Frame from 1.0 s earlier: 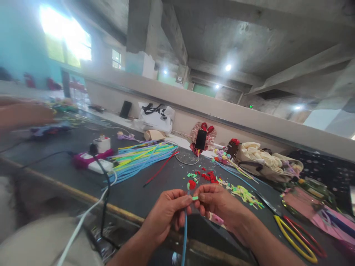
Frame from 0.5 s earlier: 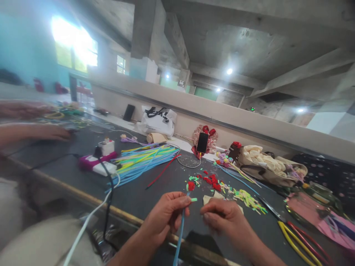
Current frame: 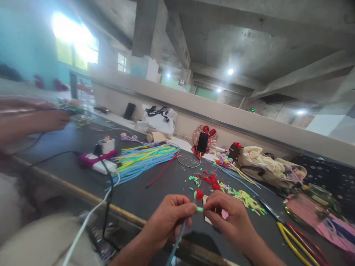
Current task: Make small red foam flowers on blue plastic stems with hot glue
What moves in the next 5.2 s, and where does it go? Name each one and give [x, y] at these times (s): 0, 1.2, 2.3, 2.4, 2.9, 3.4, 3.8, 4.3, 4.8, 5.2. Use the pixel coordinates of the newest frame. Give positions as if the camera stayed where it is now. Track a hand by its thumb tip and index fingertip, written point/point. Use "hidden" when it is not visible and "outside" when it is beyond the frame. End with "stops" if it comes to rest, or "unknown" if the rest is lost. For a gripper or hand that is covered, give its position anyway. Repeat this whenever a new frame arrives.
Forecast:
blue stem with red flower: [185, 220] [200, 222] [201, 220] [201, 217] [201, 207] [201, 208] [201, 208] [198, 207] [202, 213] [202, 219]
small green foam piece: [200, 209] [203, 218] [203, 216] [203, 212] [204, 204] [204, 206] [204, 207] [203, 205] [204, 208] hidden
left hand: [197, 205]/[192, 216] [195, 222]/[200, 234] [196, 220]/[197, 234] [195, 217]/[197, 232] [198, 210]/[201, 219] [195, 212]/[200, 217] [196, 210]/[200, 214] [195, 210]/[199, 211] [195, 214]/[200, 223] [197, 220]/[198, 232]
right hand: [206, 214]/[206, 216] [211, 217]/[209, 223] [209, 219]/[206, 224] [212, 214]/[206, 218] [210, 216]/[210, 193] [200, 210]/[205, 190] [202, 216]/[206, 189] [227, 203]/[222, 199] [211, 232]/[204, 202] [211, 233]/[204, 221]

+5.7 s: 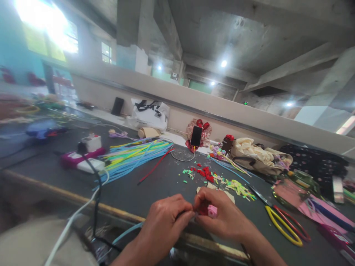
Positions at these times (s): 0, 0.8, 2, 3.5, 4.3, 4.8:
blue stem with red flower: [195, 211] [197, 204] [192, 197] [188, 196] [187, 196] [190, 199]
small green foam piece: hidden [200, 201] [192, 196] [188, 196] [188, 196] [190, 199]
left hand: [190, 211]/[191, 224] [191, 207]/[196, 209] [187, 200]/[191, 202] [188, 197]/[188, 199] [188, 197]/[188, 201] [189, 200]/[188, 205]
right hand: [202, 217]/[198, 215] [204, 217]/[196, 192] [197, 203]/[197, 189] [197, 203]/[200, 187] [196, 204]/[193, 204] [197, 204]/[195, 205]

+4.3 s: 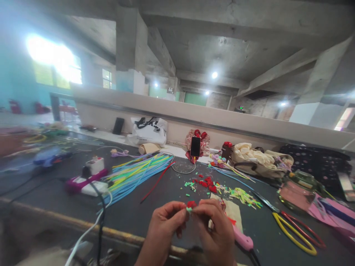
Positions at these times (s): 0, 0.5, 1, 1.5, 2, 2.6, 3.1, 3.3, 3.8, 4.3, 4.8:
blue stem with red flower: [189, 209] [191, 212] [192, 214] [191, 212] [188, 211] [193, 219] [194, 216] [196, 218] [199, 217] [199, 215] [195, 212]
small green foam piece: [189, 210] [192, 213] [192, 215] [191, 211] [187, 210] [191, 216] [192, 213] [194, 216] [199, 214] [198, 210] [196, 205]
left hand: [189, 211]/[190, 215] [191, 214]/[191, 219] [190, 216]/[191, 221] [191, 213]/[190, 217] [190, 210]/[187, 218] [194, 224]/[192, 229] [194, 218]/[192, 222] [196, 222]/[190, 224] [200, 226]/[192, 223] [197, 223]/[192, 228] [192, 217]/[191, 221]
right hand: [197, 217]/[194, 217] [198, 217]/[197, 218] [199, 216]/[196, 220] [205, 215]/[201, 211] [191, 220]/[189, 209] [189, 227]/[185, 217] [190, 225]/[189, 215] [192, 226]/[188, 214] [195, 221]/[193, 217] [193, 224]/[191, 204] [208, 209]/[204, 210]

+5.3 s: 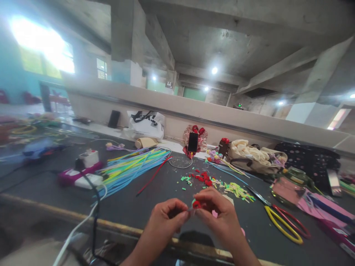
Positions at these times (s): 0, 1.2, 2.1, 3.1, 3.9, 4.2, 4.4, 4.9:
blue stem with red flower: [192, 209] [181, 198] stops
left hand: [190, 212]/[188, 216] [188, 203]/[180, 202] [189, 204]/[181, 205] [189, 204]/[182, 205] [189, 204]/[181, 207] stops
right hand: [196, 212]/[194, 202] [258, 194]/[258, 193] [234, 190]/[233, 186] [239, 187]/[238, 185] [232, 184]/[231, 180] stops

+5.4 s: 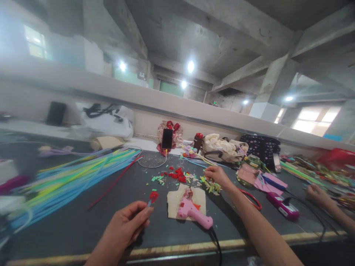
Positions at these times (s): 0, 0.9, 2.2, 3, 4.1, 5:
blue stem with red flower: [149, 205] [143, 214] [135, 222] [136, 223] [132, 230] [147, 232]
small green foam piece: hidden hidden hidden hidden [151, 199] [162, 194]
small green foam piece: hidden [175, 188] [156, 205] [156, 211] [161, 204] hidden
left hand: [157, 206]/[151, 214] [154, 203]/[150, 214] [151, 206]/[147, 217] [151, 211]/[147, 221] [146, 206]/[154, 213] [161, 202]/[167, 211]
right hand: [205, 172]/[205, 173] [174, 193]/[172, 191] [151, 207]/[154, 211] [153, 210]/[153, 215] [166, 202]/[163, 206] [198, 221]/[197, 211]

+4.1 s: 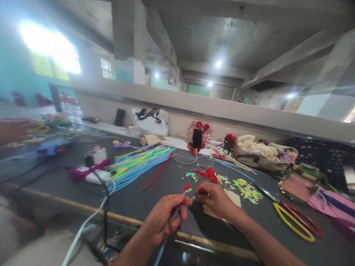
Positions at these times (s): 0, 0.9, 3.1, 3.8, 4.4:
blue stem with red flower: [175, 213] [188, 218] [189, 206] stops
pink hot glue gun: hidden [226, 209] [217, 217] [218, 217] [217, 213]
small green foam piece: [189, 191] [199, 188] hidden hidden hidden
small green foam piece: [194, 198] hidden [200, 205] stops
left hand: [185, 196]/[191, 203] [198, 195]/[203, 204] [192, 192]/[196, 211] [191, 192]/[196, 210] [191, 192]/[194, 212]
right hand: [200, 197]/[197, 199] [232, 222]/[230, 212] [215, 209]/[202, 203] [201, 196]/[195, 192] [197, 193]/[194, 195]

